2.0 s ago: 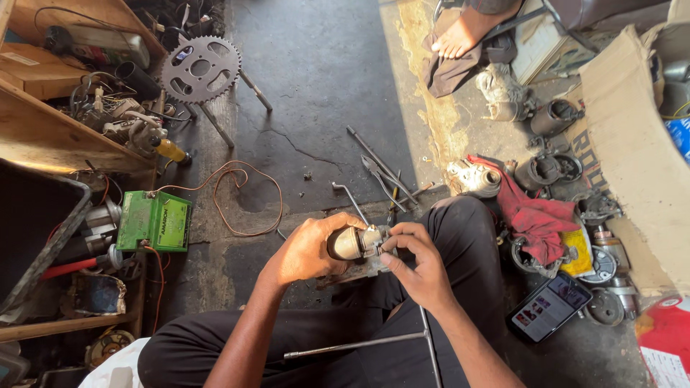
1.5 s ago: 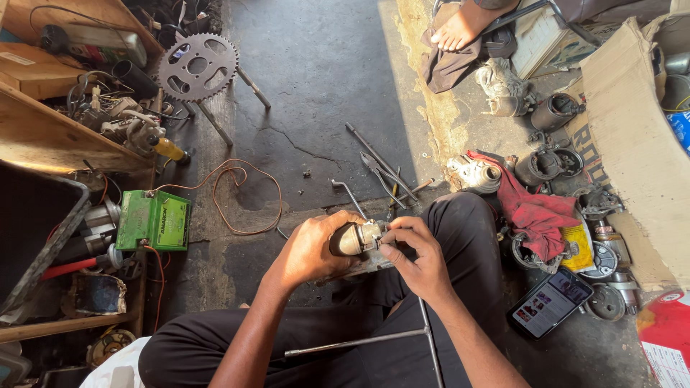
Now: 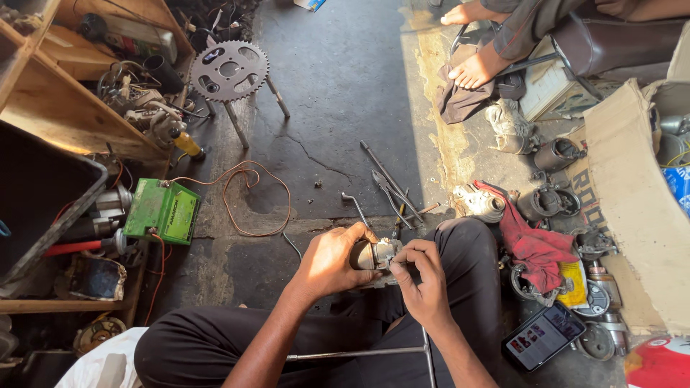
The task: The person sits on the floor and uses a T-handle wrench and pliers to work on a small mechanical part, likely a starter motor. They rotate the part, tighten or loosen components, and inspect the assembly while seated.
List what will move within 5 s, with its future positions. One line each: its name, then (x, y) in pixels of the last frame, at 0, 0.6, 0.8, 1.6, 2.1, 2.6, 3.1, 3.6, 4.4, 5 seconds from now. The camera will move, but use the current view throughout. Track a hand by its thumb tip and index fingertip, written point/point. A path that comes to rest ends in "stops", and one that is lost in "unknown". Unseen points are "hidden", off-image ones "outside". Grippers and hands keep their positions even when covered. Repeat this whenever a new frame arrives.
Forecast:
long dark T-handle socket wrench: (394, 183) (394, 183) (391, 180) (486, 188) (488, 243) (478, 229) (478, 237) (471, 226) (476, 233) (479, 227)
left hand: (375, 277)/(369, 242) (389, 277)/(364, 241) (389, 277)/(364, 242) (389, 281)/(366, 247) (388, 282)/(367, 246) (390, 286)/(368, 249) (389, 284)/(368, 247) (388, 287)/(367, 248) (384, 285)/(374, 244) (384, 281)/(371, 257)
right hand: (393, 265)/(400, 259) (416, 181)/(417, 177) (398, 181)/(405, 179) (523, 204)/(519, 204) (576, 201)/(555, 230) (538, 189)/(524, 210) (553, 190)/(527, 200) (554, 197)/(550, 184) (538, 204)/(526, 205) (559, 187)/(518, 205)

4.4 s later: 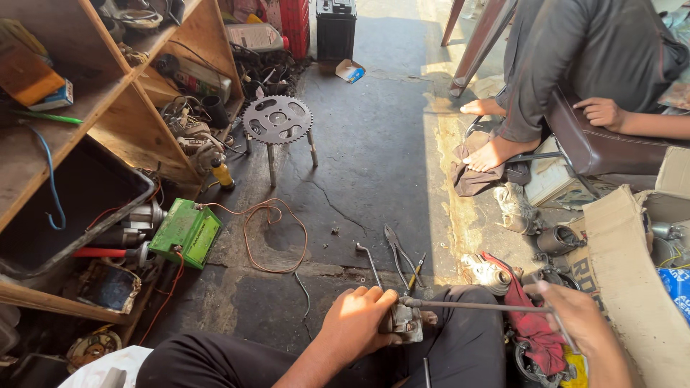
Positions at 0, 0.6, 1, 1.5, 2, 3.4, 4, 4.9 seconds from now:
left hand: (396, 344)/(391, 300) (395, 340)/(385, 313) (391, 342)/(386, 314) (390, 343)/(384, 314) (391, 342)/(385, 312) (391, 336)/(385, 309) (399, 341)/(386, 315) (393, 344)/(384, 318)
right hand: (543, 286)/(531, 286) (563, 273)/(524, 285) (586, 313)/(546, 277) (546, 305)/(536, 296) (560, 293)/(525, 310) (586, 307)/(548, 307) (546, 303)/(535, 308) (579, 289)/(554, 287)

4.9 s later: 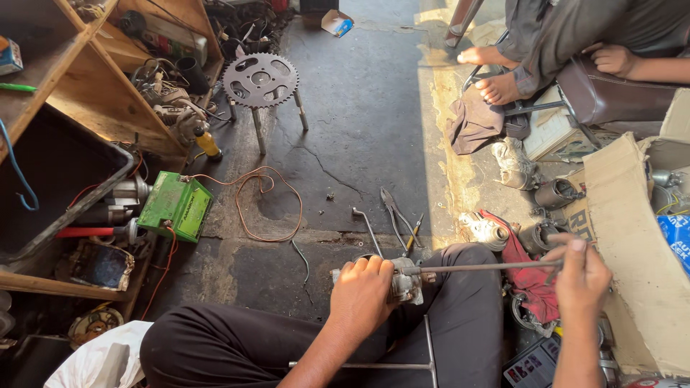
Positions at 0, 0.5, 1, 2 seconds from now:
long dark T-handle socket wrench: (488, 266) (490, 264) (475, 258) (472, 263)
right hand: (578, 238)/(552, 238) (578, 237)/(561, 209) (551, 229)/(558, 237) (551, 222)/(529, 249)

